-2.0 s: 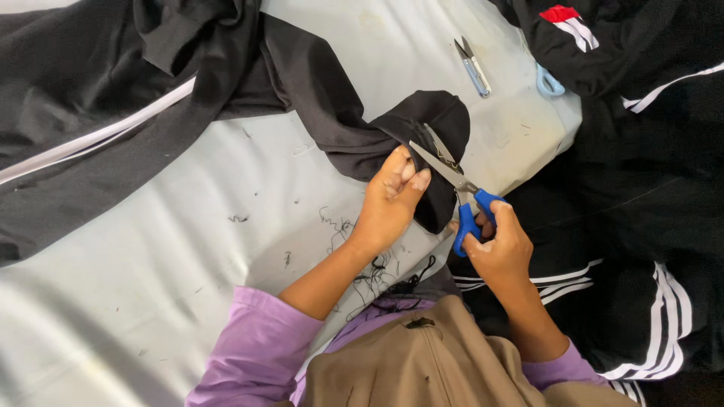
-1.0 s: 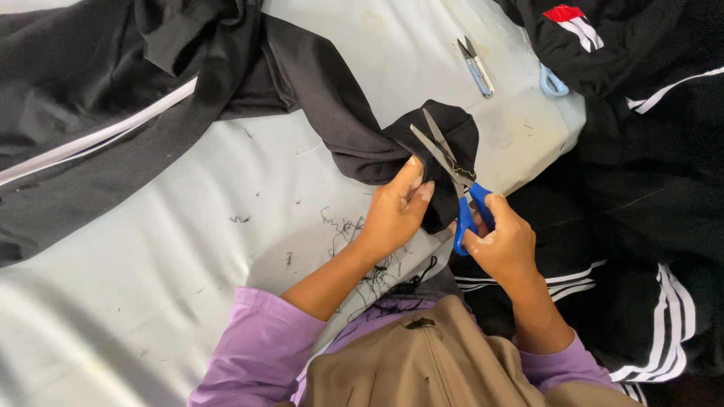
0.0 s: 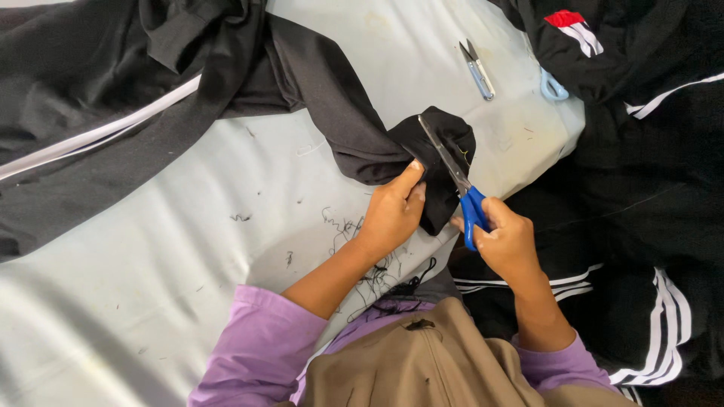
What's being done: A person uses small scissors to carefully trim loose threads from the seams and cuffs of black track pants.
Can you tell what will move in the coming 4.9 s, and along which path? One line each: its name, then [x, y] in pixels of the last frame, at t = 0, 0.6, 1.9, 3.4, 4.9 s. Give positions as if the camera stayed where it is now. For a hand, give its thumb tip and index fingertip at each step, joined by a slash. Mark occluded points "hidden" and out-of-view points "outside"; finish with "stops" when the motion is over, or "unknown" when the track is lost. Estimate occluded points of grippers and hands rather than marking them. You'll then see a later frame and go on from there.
black track pants with white stripes: [204, 84] [198, 73] [208, 82] [206, 84] [222, 94]
blue-handled scissors: [464, 187] [532, 77] [523, 82] stops
small silver thread snips: [477, 70] [477, 70] [477, 70] [477, 70] [451, 199]
left hand: [419, 189]/[421, 160] [345, 126]/[324, 78] [415, 183]/[419, 166] [415, 189]/[417, 176] [413, 192]/[415, 188]
right hand: [460, 220]/[475, 219] [530, 108]/[543, 100] [435, 244]/[426, 237] [435, 186]/[434, 189] [426, 198]/[432, 201]

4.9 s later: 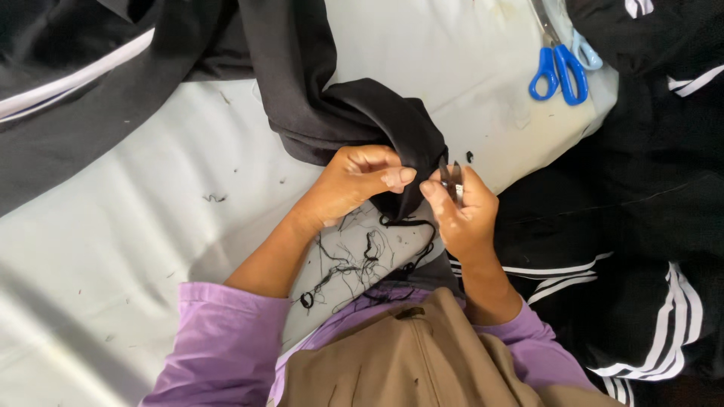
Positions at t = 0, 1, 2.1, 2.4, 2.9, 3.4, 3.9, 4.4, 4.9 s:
black track pants with white stripes: [175, 47] [162, 46] [123, 41] [132, 38] [115, 42] [57, 53] [36, 57] outside [24, 46]
small silver thread snips: [452, 184] [464, 176] [438, 155] [459, 86] [491, 77] stops
left hand: [409, 175]/[412, 170] [416, 180]/[422, 142] [248, 105]/[310, 105] [289, 129]/[334, 132] [285, 139]/[294, 162] [293, 151]/[283, 111] [254, 136]/[268, 90] [238, 222]/[215, 149] [103, 223]/outside
right hand: [425, 181]/[431, 185] [431, 178]/[440, 168] [417, 163]/[416, 160] [452, 105]/[454, 83] [391, 216]/[373, 206] [417, 124]/[433, 118] [411, 114]/[414, 98] [395, 156]/[393, 106] outside

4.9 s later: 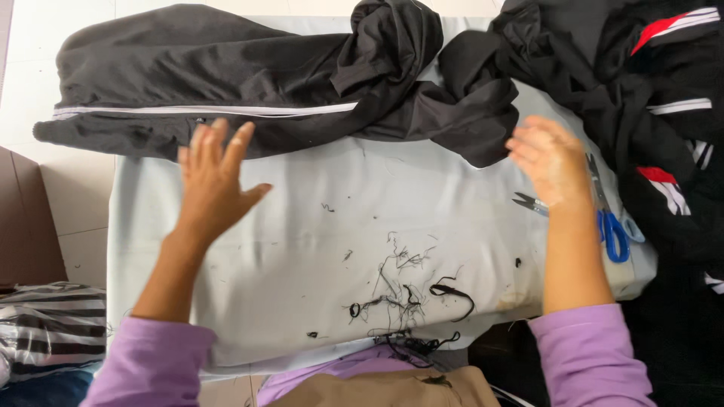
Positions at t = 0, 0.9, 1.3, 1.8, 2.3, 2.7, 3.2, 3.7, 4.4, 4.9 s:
black track pants with white stripes: [305, 90] [320, 66] [482, 126] [452, 113] [399, 103] [398, 93] [424, 88] [466, 109] [411, 123] [408, 113]
small silver thread snips: [539, 206] [539, 206] [539, 206] [539, 206] [539, 206] [539, 206] [539, 206] [539, 206] [554, 213] [601, 202]
left hand: [269, 191]/[248, 127] outside/[145, 10] [519, 84]/[540, 34] [363, 115]/[336, 82] [294, 159]/[290, 129] [376, 162]/[356, 137] [407, 136]/[404, 119] [354, 141]/[382, 108] [347, 204]/[341, 183] [374, 179]/[376, 176]
right hand: [530, 131]/[525, 122] [488, 147]/[493, 140] [549, 154]/[572, 141] [537, 163]/[554, 129] [454, 181]/[453, 156] [406, 191]/[441, 145] [451, 170]/[454, 168] [573, 141]/[593, 131] [565, 223]/[565, 204] [595, 216]/[608, 211]

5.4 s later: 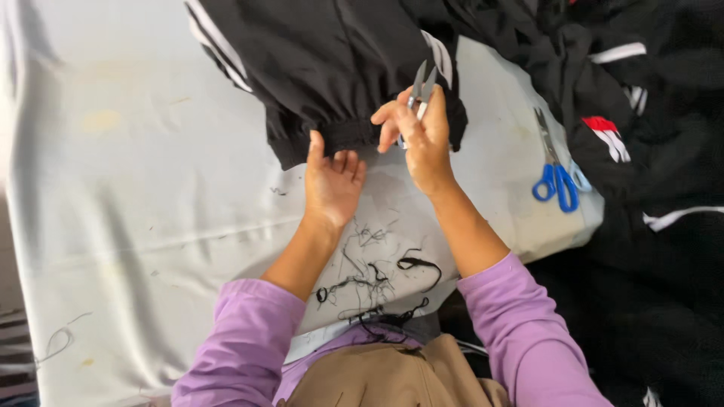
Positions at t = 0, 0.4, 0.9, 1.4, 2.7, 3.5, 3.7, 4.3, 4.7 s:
black track pants with white stripes: [339, 62] [342, 63] [360, 97] [354, 90] [376, 48] [353, 48] [415, 40] [508, 73] [499, 82]
small silver thread snips: [417, 99] [384, 133] [381, 142] [389, 140] hidden [382, 15] [408, 40] [493, 120] [446, 152]
left hand: [312, 132]/[335, 150] [326, 139]/[355, 149] [341, 123]/[356, 131] [344, 123]/[345, 148] [379, 122]/[380, 122] [384, 125]/[381, 118] [413, 123]/[406, 144] [441, 111]/[430, 137] [422, 126]/[404, 154]
right hand: [402, 104]/[403, 100] [367, 134]/[362, 133] [365, 136]/[359, 136] [369, 138]/[362, 129] [466, 24]/[476, 20] [366, 27]/[371, 25] [428, 3]/outside [466, 117]/[466, 107] [431, 144]/[436, 144]

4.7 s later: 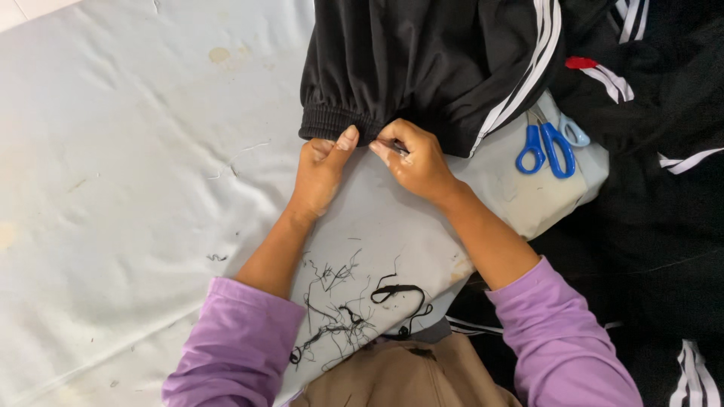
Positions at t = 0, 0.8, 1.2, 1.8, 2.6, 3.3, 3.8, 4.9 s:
black track pants with white stripes: [424, 59] [424, 25] [404, 38] [410, 81] [403, 86] [405, 99] [413, 93] [413, 94]
small silver thread snips: [395, 147] [399, 138] [384, 142] [394, 157] [423, 170] [413, 258] [417, 205] [406, 201]
left hand: [354, 130]/[342, 170] [353, 133]/[343, 167] [348, 128]/[339, 172] [350, 126]/[342, 151] [343, 148]/[347, 166] [359, 157]/[361, 176] [366, 170]/[364, 190] [365, 170]/[354, 187]
right hand: [372, 145]/[379, 143] [384, 143]/[388, 139] [374, 141]/[380, 142] [391, 157]/[386, 152] [407, 156]/[397, 152] [383, 258]/[385, 268] [398, 195]/[398, 197] [399, 205]/[402, 196]

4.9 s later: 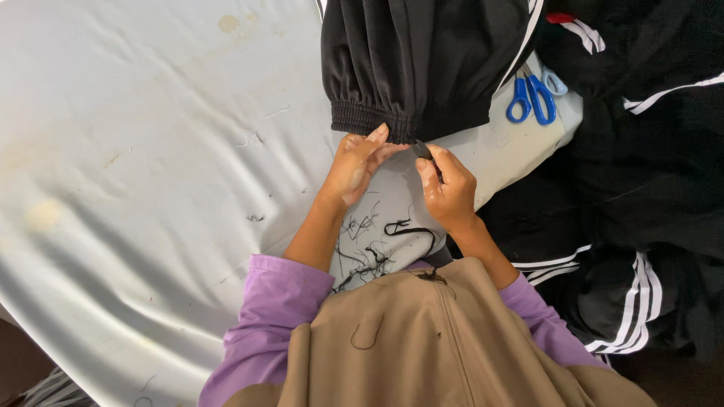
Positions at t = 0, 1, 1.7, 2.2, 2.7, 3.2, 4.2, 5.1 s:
black track pants with white stripes: [424, 59] [425, 61] [427, 59] [425, 45] [421, 38] stops
small silver thread snips: [427, 156] [425, 158] [436, 155] [434, 166] [441, 125] [445, 137] [430, 138] [442, 154]
left hand: [382, 132]/[372, 148] [388, 129]/[381, 149] [395, 128]/[397, 152] [397, 127]/[397, 140] [395, 130]/[394, 138] [393, 130]/[397, 124] [403, 136]/[401, 119] [393, 133]/[396, 119]
right hand: [421, 159]/[421, 152] [418, 158]/[422, 152] [420, 151]/[426, 148] [409, 163]/[416, 185] [416, 132]/[413, 137] [417, 139]/[420, 138] [414, 135]/[415, 139] [412, 146]/[420, 135]

